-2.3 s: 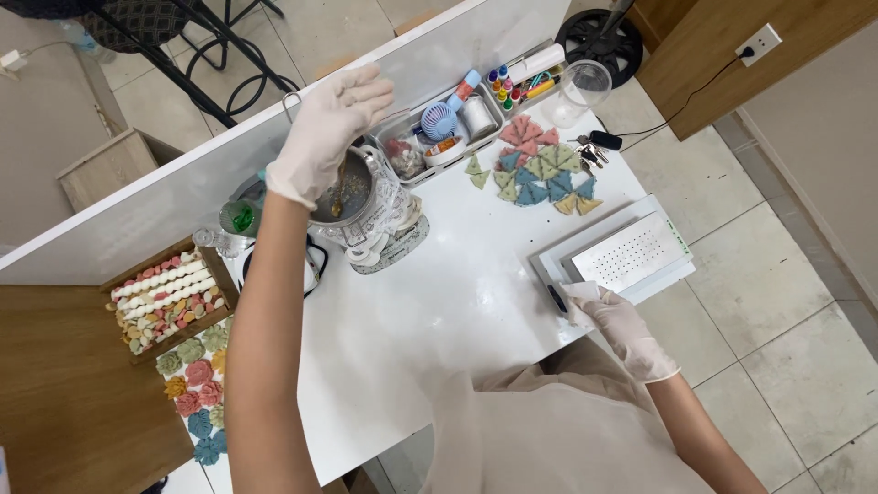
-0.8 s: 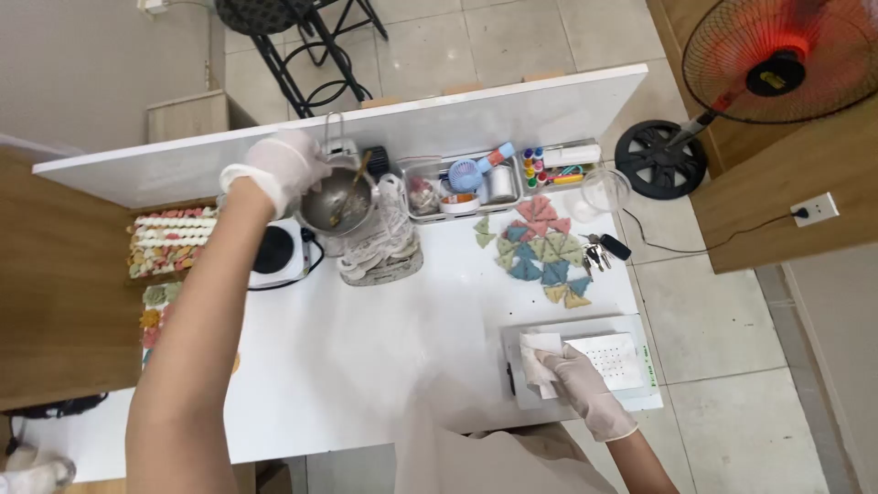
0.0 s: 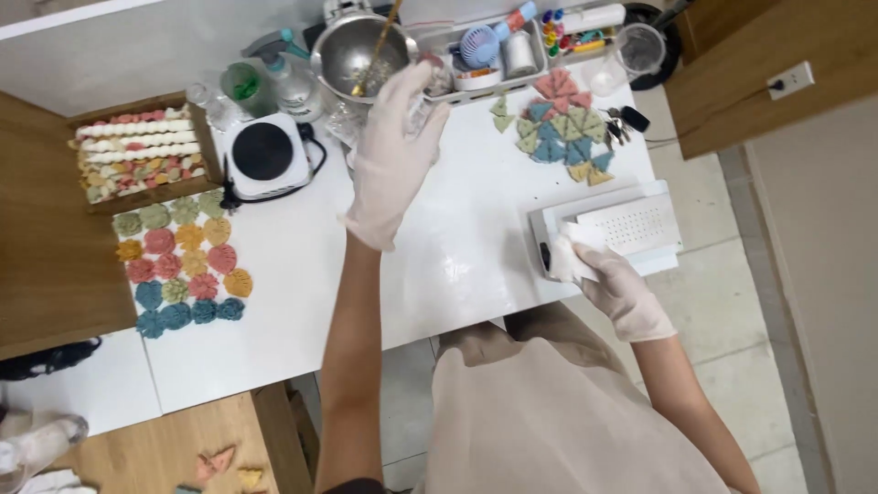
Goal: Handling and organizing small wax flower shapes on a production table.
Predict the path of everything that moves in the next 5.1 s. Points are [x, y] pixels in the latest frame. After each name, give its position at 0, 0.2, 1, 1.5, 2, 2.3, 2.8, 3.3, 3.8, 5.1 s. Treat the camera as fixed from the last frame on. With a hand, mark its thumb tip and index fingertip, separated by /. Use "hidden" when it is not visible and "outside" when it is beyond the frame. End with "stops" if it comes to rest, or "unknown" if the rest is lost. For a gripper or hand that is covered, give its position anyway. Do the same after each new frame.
white paper tissue: [571, 252] [534, 238] [551, 270] [569, 257] [574, 235] [578, 252] [582, 267] [575, 281] [551, 262] [550, 298]
left hand: [445, 110]/[427, 73] [464, 210]/[464, 191] [529, 273]/[531, 276] [565, 271]/[552, 254] [569, 250]/[562, 232] [548, 254]/[549, 237] [548, 269]/[556, 255] [532, 274]/[547, 272] [557, 291]/[513, 257] [540, 312]/[537, 285]
right hand: [587, 249]/[574, 239] [545, 231]/[527, 220] [583, 242]/[567, 224] [581, 224]/[574, 225] [589, 239]/[570, 226] [590, 227]/[580, 219] [603, 243]/[593, 251] [603, 261]/[588, 269] [573, 278]/[563, 272] [552, 295]/[545, 287]

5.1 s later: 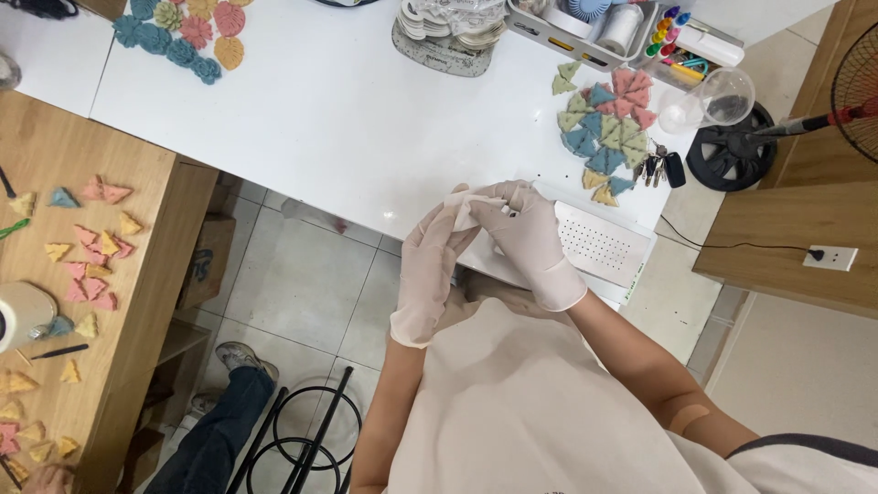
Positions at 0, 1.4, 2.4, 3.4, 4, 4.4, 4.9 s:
white paper tissue: [471, 209] [439, 213] [440, 221] [398, 224] [379, 256] [372, 271] [377, 277]
left hand: [451, 209]/[467, 190] [422, 215]/[429, 205] [422, 226]/[430, 218] [384, 238]/[387, 219] [363, 261]/[379, 230] [337, 270]/[363, 238] [331, 271]/[364, 241]
right hand: [475, 208]/[474, 201] [856, 279]/[865, 231] [642, 431]/[682, 388] [411, 216]/[419, 204] [384, 246]/[383, 243] [373, 265]/[369, 260] [380, 270]/[382, 267]

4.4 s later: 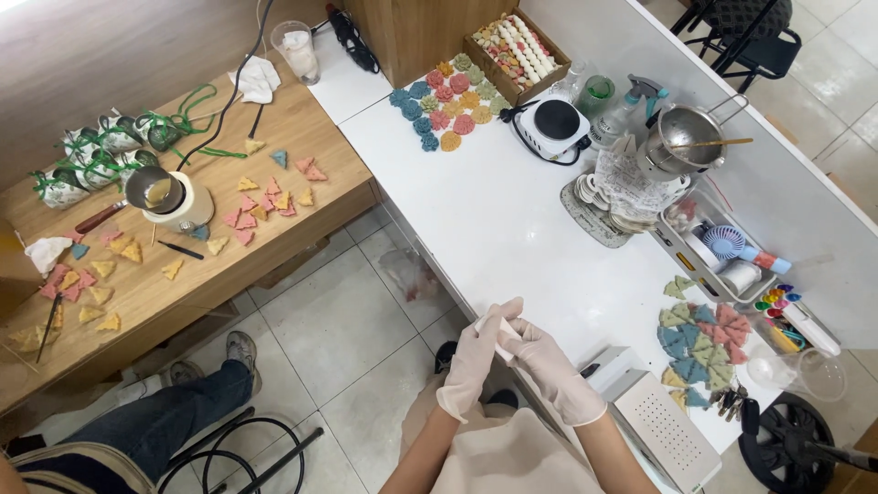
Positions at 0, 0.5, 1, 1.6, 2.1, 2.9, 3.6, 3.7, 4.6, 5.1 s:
white paper tissue: [503, 335] [498, 344] [497, 330] [488, 338] [511, 356] [686, 339] [735, 259] [724, 260] [676, 270] [676, 270]
left hand: [496, 313]/[516, 306] [484, 313]/[511, 310] [476, 304]/[504, 297] [468, 313]/[491, 301] [502, 326]/[524, 323] [557, 309]/[558, 298] [567, 316]/[568, 315] [563, 313]/[564, 313] [546, 291]/[548, 291] [442, 334]/[460, 331]
right hand: [500, 334]/[495, 331] [500, 342]/[498, 343] [494, 339]/[490, 335] [492, 348]/[490, 343] [513, 352]/[511, 344] [682, 355]/[681, 354] [730, 275]/[728, 272] [714, 264]/[714, 264] [719, 297]/[723, 290] [495, 406]/[507, 386]

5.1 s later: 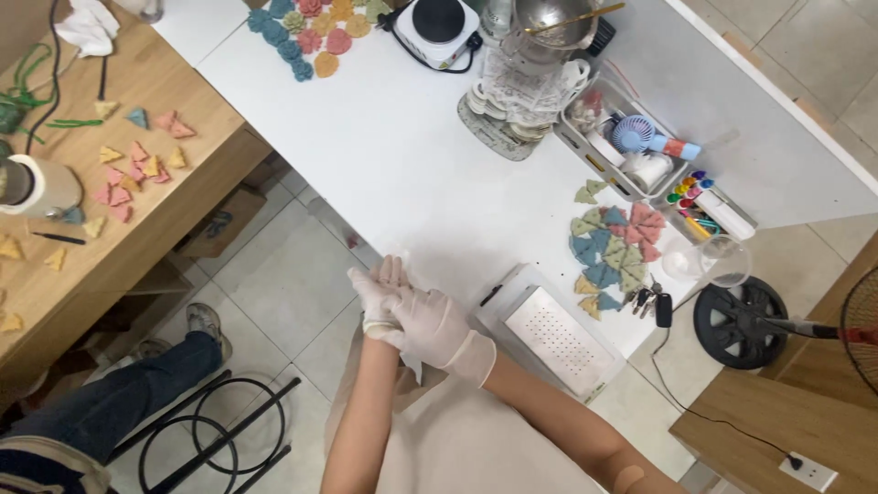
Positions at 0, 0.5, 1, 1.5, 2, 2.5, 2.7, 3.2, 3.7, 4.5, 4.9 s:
plastic box with perforated metal tray: [551, 335] [551, 335] [551, 335] [521, 296] [510, 325] [521, 336] [482, 321] [380, 247] [392, 249] [393, 254] [391, 257]
left hand: [351, 270]/[379, 263] [332, 254]/[357, 257] [355, 225]/[383, 230] [431, 267]/[442, 278] [462, 271]/[450, 285] [480, 271]/[463, 285] [443, 258]/[430, 279] [334, 184]/[330, 210] stops
right hand: [381, 334]/[394, 313] [305, 304]/[315, 258] [299, 329]/[312, 327] [605, 311]/[601, 318] [594, 335]/[568, 333] [608, 355]/[578, 342] [569, 342]/[546, 337] [453, 252]/[436, 263] [460, 265]/[441, 261] stops

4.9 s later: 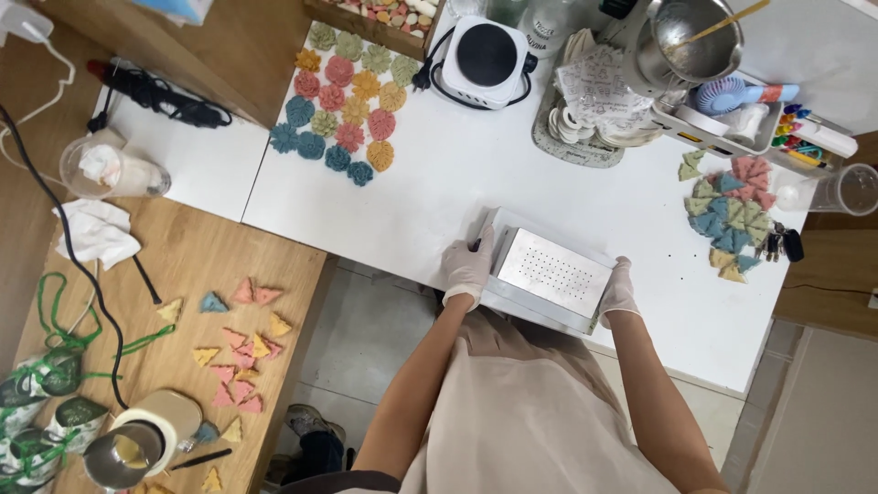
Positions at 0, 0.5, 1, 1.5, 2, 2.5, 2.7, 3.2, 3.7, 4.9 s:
plastic box with perforated metal tray: [549, 273] [564, 265] [507, 270] stops
blue wax flower: [359, 173] [359, 173] [359, 173] [359, 173] [359, 173] [359, 173] [359, 173] [359, 173] [359, 173] [383, 152]
pink wax triangle: [266, 295] [266, 295] [266, 295] [266, 295] [266, 295] [281, 301] [284, 294] [269, 309] stops
pink wax triangle: [244, 291] [244, 291] [244, 291] [244, 291] [244, 291] [244, 291] [258, 304] [248, 309] [249, 302] [249, 302]
left hand: [493, 227]/[470, 247] [499, 224]/[477, 237] [627, 293]/[585, 265] [566, 339]/[550, 336] [372, 377]/[365, 375] [325, 318]/[323, 301] [312, 321]/[310, 306] [297, 331]/[294, 321] [324, 280]/[329, 265] [320, 309]/[328, 291]
right hand: [621, 256]/[591, 256] [682, 231]/[681, 228] [643, 141]/[625, 110] [499, 208]/[494, 171] [305, 283]/[303, 260] [284, 317]/[262, 274] [279, 321]/[255, 277] [253, 339]/[231, 305] [313, 247]/[299, 219] [366, 175]/[370, 143]

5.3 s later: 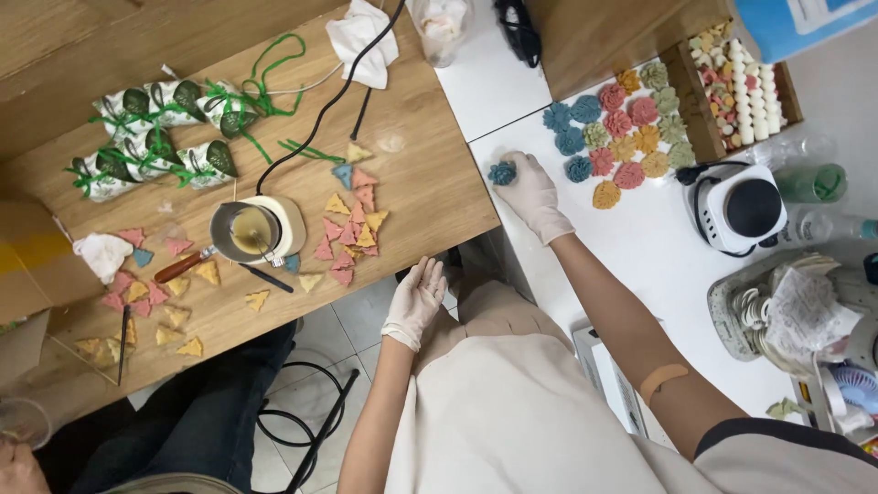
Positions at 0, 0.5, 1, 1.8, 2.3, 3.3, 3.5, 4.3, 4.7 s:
blue wax flower: [502, 173] [424, 125] [438, 121] stops
blue wax flower: [578, 169] [578, 169] [578, 169] [590, 165] [476, 161] [453, 142] stops
blue wax flower: [569, 141] [569, 141] [569, 141] [569, 141] [569, 141] [569, 141] [569, 133] [472, 169] [463, 169]
left hand: [415, 267]/[427, 256] [372, 298]/[377, 285] [391, 281]/[399, 271] [424, 256]/[436, 247] [411, 264]/[423, 254] [406, 275]/[416, 265] stops
right hand: [496, 185]/[507, 159] [419, 142]/[414, 115] [456, 183]/[462, 144] [579, 177]/[599, 152] [466, 177]/[476, 147] [487, 141]/[520, 109] [553, 146]/[589, 108] [457, 184]/[482, 162] [447, 183]/[475, 156]

